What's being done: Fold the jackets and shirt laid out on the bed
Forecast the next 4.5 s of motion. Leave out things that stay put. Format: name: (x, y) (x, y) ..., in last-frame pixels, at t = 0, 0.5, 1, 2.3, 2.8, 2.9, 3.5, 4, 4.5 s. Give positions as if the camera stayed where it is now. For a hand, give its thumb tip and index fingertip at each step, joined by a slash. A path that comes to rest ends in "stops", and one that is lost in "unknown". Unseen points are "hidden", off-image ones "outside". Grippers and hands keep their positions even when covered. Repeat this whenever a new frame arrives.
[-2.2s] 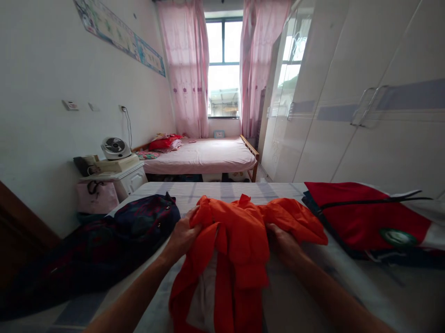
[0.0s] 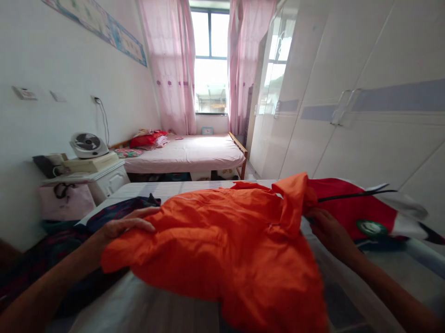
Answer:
orange hooded jacket: (222, 242) (223, 255) (222, 254) (207, 264) (193, 274) (195, 277) (202, 253) (226, 162) (227, 231)
left hand: (141, 244)/(150, 233) (157, 247)/(154, 251) (181, 217)/(177, 224) unknown
right hand: (311, 223)/(306, 216) (285, 249)/(283, 232) (271, 226)/(272, 218) (324, 230)/(317, 227) (273, 227)/(260, 216) (258, 223)/(251, 211) (253, 199)/(254, 204) (296, 150)/(294, 153) (297, 244)/(300, 237)

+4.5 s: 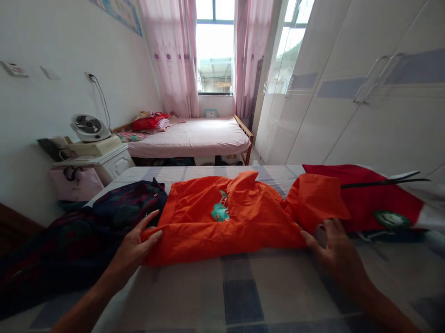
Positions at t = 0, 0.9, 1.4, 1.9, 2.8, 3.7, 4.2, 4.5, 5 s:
orange hooded jacket: (233, 217) (240, 242) (236, 244) (237, 244) (238, 236) (247, 234) (244, 233) (254, 232) (241, 240)
left hand: (163, 225)/(156, 210) (158, 255)/(162, 234) (171, 249)/(177, 241) (159, 222)/(158, 208) (176, 251)/(169, 246) (228, 187)/(227, 186) (256, 173)/(253, 172) (243, 154)/(241, 154) (183, 243)/(185, 233)
right hand: (307, 233)/(311, 226) (313, 258)/(312, 257) (275, 247)/(270, 250) (276, 247)/(270, 251) (289, 217)/(286, 214) (273, 238)/(273, 244) (274, 238)/(272, 243) (275, 239)/(271, 243) (280, 253)/(276, 258)

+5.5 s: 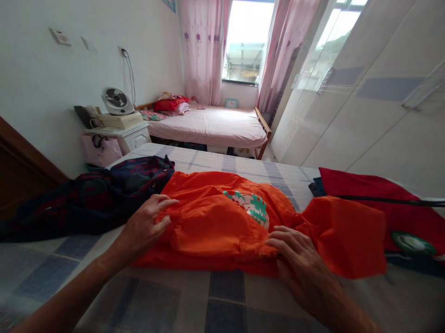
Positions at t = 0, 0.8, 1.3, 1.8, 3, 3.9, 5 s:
left hand: (174, 214)/(181, 202) (191, 176)/(193, 171) (180, 171)/(182, 173) (158, 217)/(166, 219) (182, 215)/(186, 200) (173, 207)/(186, 201) (169, 223)/(186, 216)
right hand: (277, 253)/(265, 243) (267, 181)/(267, 185) (278, 178)/(276, 178) (289, 230)/(285, 235) (252, 163)/(242, 162) (276, 197)/(272, 201) (261, 220)/(251, 216)

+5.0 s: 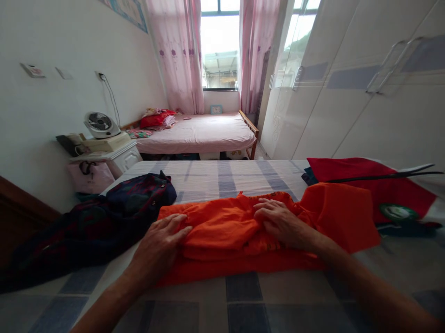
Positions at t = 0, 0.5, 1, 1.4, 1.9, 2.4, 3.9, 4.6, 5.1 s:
orange hooded jacket: (236, 236) (235, 235) (236, 236) (235, 240) (230, 234) (228, 236) (220, 249) (194, 245) (209, 234)
left hand: (176, 237)/(191, 226) (191, 233)/(188, 212) (189, 232)/(186, 211) (184, 227)/(182, 207) (213, 253)/(212, 228) (235, 260)/(232, 232) (272, 256)/(273, 238) (157, 305)/(166, 286) (185, 223)/(189, 217)
right hand: (264, 217)/(254, 215) (252, 218)/(250, 204) (339, 206)/(362, 192) (317, 217)/(301, 211) (274, 226)/(269, 207) (308, 212)/(304, 217) (262, 202)/(263, 174) (184, 195)/(182, 184) (227, 198)/(231, 203)

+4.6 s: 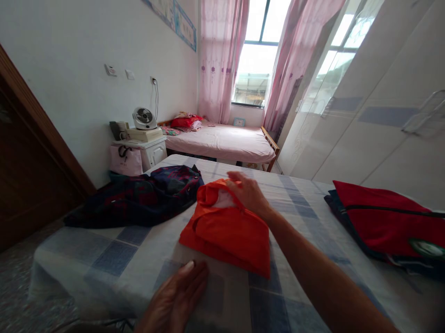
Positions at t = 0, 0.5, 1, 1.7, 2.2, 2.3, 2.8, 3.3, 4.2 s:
orange hooded jacket: (228, 229) (238, 226) (248, 229) (245, 232) (239, 231) (237, 230) (238, 230) (239, 231) (249, 223)
left hand: (193, 270)/(196, 260) (221, 210)/(221, 207) (245, 210)/(246, 194) (241, 216)/(246, 203) (239, 184)/(237, 186) (236, 182)/(234, 184) (247, 187)/(245, 188) (244, 182)/(242, 181) (239, 214)/(244, 201)
right hand: (226, 186)/(223, 177) (258, 198)/(258, 204) (262, 205)/(261, 186) (253, 216)/(253, 202) (257, 217)/(256, 196) (257, 217)/(255, 197) (259, 217)/(252, 198) (256, 215)/(253, 200) (270, 204)/(260, 206)

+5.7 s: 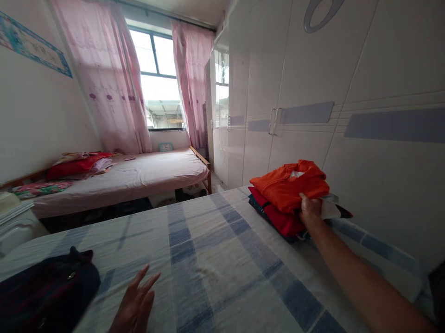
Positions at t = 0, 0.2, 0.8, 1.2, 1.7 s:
dark plaid shirt: (42, 296) (42, 296) (42, 296) hidden outside
left hand: (150, 295)/(158, 276) (153, 292)/(161, 277) (111, 297)/(105, 272) (11, 304)/(18, 287) outside

